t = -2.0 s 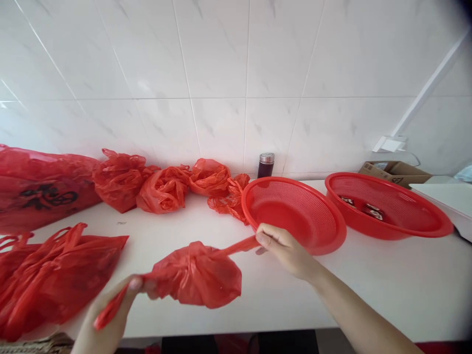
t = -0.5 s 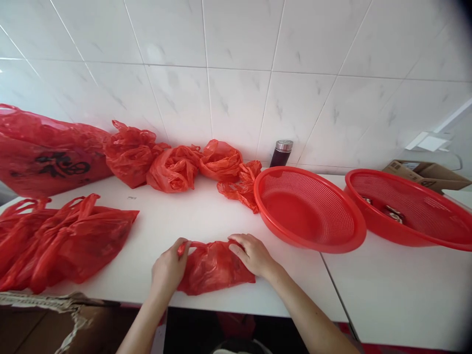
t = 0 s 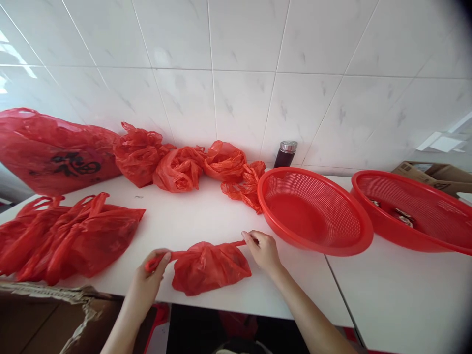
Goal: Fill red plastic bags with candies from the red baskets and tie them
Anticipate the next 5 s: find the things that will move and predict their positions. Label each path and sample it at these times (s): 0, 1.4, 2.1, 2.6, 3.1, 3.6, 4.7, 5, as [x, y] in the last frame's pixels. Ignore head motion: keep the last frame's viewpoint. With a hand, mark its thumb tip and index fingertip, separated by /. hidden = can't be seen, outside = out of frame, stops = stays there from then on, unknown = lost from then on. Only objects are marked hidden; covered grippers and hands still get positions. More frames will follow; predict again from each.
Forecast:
red plastic bag of candies: [210, 268] [158, 229] stops
red plastic bag: hidden hidden hidden [292, 201] [269, 206] [229, 215] [237, 241] [237, 248]
red plastic basket: [314, 210] [314, 210] [340, 205] [370, 200] [405, 195] stops
red plastic basket: [414, 211] [414, 211] [419, 205] [425, 197] [356, 203] [314, 214] [327, 210] [327, 210]
handful of wrapped candies: [404, 217] [404, 217] hidden hidden [354, 207] [333, 226] [336, 223] [336, 223]
handful of wrapped candies: hidden hidden hidden hidden hidden [324, 243] [338, 239] [338, 239]
left hand: [170, 252]/[167, 254] [241, 212]/[242, 208] [298, 206]/[288, 201] [279, 210]/[283, 197] unknown
right hand: [243, 234]/[245, 246] [403, 241]/[411, 230] unknown

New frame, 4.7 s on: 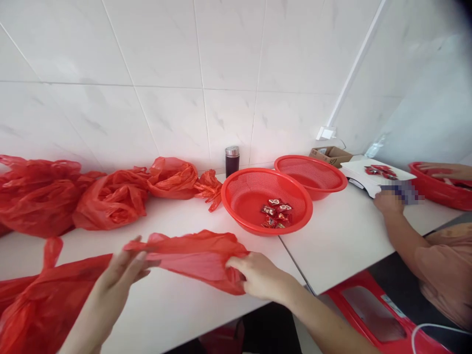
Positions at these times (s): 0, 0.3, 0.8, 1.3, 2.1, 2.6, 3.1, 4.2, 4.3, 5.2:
red plastic bag: [195, 259] [200, 265] [218, 282] [215, 280] [241, 271] [242, 272] [244, 278] [233, 275] [232, 275] [213, 280]
handful of wrapped candies: [276, 208] [276, 208] [276, 208] [276, 208] [273, 215] [269, 208] [232, 259] [228, 267] stops
handful of wrapped candies: [274, 222] [274, 222] [274, 222] [274, 222] [274, 222] [274, 222] [274, 222] [250, 207] [247, 203] [235, 204]
left hand: [144, 256]/[145, 248] [191, 272]/[186, 269] [169, 273]/[183, 268] [169, 281]/[176, 264] [205, 267]/[206, 254] [206, 267]/[208, 255] [209, 263]/[209, 248] [193, 285]/[196, 283] [193, 282]/[196, 283] [167, 279]/[169, 276]
right hand: [240, 281]/[226, 268] [235, 292]/[222, 255] [263, 295]/[257, 304] [260, 290]/[234, 260] [269, 232]/[262, 214] [268, 218]/[266, 208] [234, 268]/[224, 251] [248, 216]/[244, 207] [243, 211]/[241, 204] [236, 216]/[232, 208]

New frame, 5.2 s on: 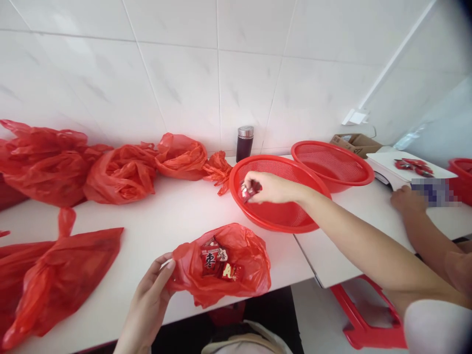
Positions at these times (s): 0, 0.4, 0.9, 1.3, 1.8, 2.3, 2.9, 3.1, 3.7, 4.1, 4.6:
red plastic bag: [221, 265] [198, 276] [206, 261] [242, 230] [176, 249] [183, 270] [177, 257] [178, 257] [210, 263] [193, 273] [188, 280]
handful of wrapped candies: [250, 190] [226, 260] hidden hidden hidden hidden hidden hidden hidden hidden hidden
left hand: [176, 260]/[177, 256] [139, 280]/[131, 280] unknown
right hand: [248, 202]/[245, 194] [258, 261]/[250, 254] [278, 219]/[266, 221] [267, 153]/[248, 162] [199, 155]/[183, 158] [163, 184]/[143, 171] [198, 204]/[203, 200] [205, 226]/[208, 224] [202, 222]/[197, 223] [207, 207]/[206, 211] [197, 232]/[191, 232]

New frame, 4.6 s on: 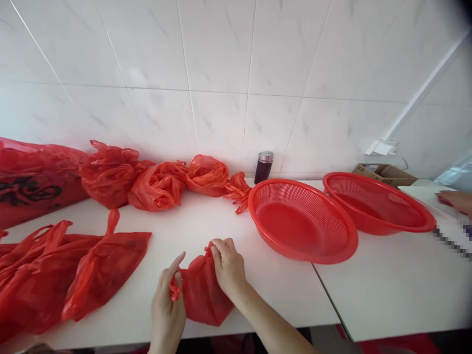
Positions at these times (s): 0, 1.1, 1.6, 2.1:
red plastic bag: [206, 290] [213, 262] [211, 263] [184, 258]
left hand: [180, 273]/[183, 255] [186, 254]/[194, 246] [181, 271]/[183, 283] [165, 267]/[148, 244]
right hand: [219, 244]/[212, 244] [228, 224]/[225, 224] [232, 214]/[228, 216] [189, 216]/[183, 218]

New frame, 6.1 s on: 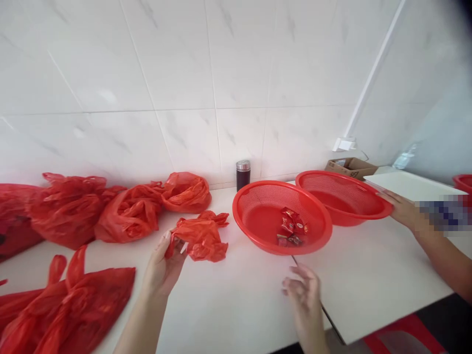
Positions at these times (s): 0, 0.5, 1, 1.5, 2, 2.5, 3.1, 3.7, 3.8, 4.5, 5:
red plastic bag: [198, 239] [218, 281] [242, 298] [238, 300] [226, 287] [228, 292] [243, 299] [255, 307] [257, 307] [269, 301] [271, 304]
bunch of crumpled empty red bags: [209, 226] [200, 245] [219, 207] [224, 203] stops
left hand: [172, 232]/[175, 232] [167, 283]/[165, 274] [229, 231]/[231, 220] [214, 287]/[218, 288] [215, 302]/[212, 306] [173, 286]/[169, 273] [191, 287]/[205, 275] [219, 319]/[228, 278] [225, 311]/[230, 279] [225, 297]/[218, 269] [236, 299]/[236, 302]
right hand: [285, 277]/[292, 263] [243, 271]/[241, 274] [270, 289]/[266, 287] [270, 283]/[259, 275] [235, 303]/[222, 289] [273, 309]/[252, 269] [290, 332]/[256, 291] [277, 260]/[261, 233] [278, 229]/[271, 205] [282, 220]/[281, 216] [279, 220]/[277, 216]

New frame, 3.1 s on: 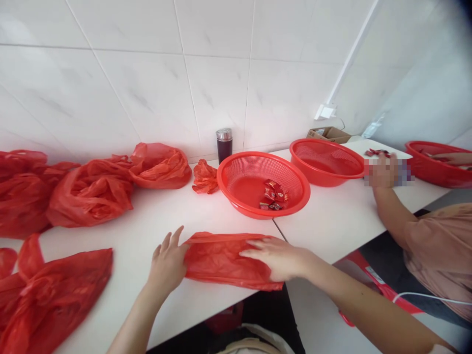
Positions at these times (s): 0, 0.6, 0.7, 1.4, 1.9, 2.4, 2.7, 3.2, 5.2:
red plastic bag: [229, 261] [240, 266] [242, 265] [253, 259] [254, 261] [246, 261] [232, 259] [238, 263] hidden
handful of wrapped candies: [274, 191] [274, 191] [274, 191] [273, 194] [270, 189] [238, 243] [241, 251] [239, 247] [239, 247]
handful of wrapped candies: [271, 205] [271, 205] [271, 205] [271, 205] [271, 205] [271, 205] [271, 205] [282, 206] [276, 205]
left hand: [177, 258]/[191, 246] [207, 281]/[213, 246] [212, 274]/[215, 246] [211, 262]/[203, 239] [221, 262]/[222, 264] [214, 254]/[211, 257] [185, 252]/[182, 255] [196, 264]/[191, 250] unknown
right hand: [270, 278]/[241, 252] [260, 224]/[244, 201] [261, 196]/[254, 175] [264, 188]/[263, 185] [262, 188]/[260, 185] [249, 244]/[231, 246] [256, 256]/[230, 258] [335, 193]/[330, 191] [282, 217]/[274, 210]

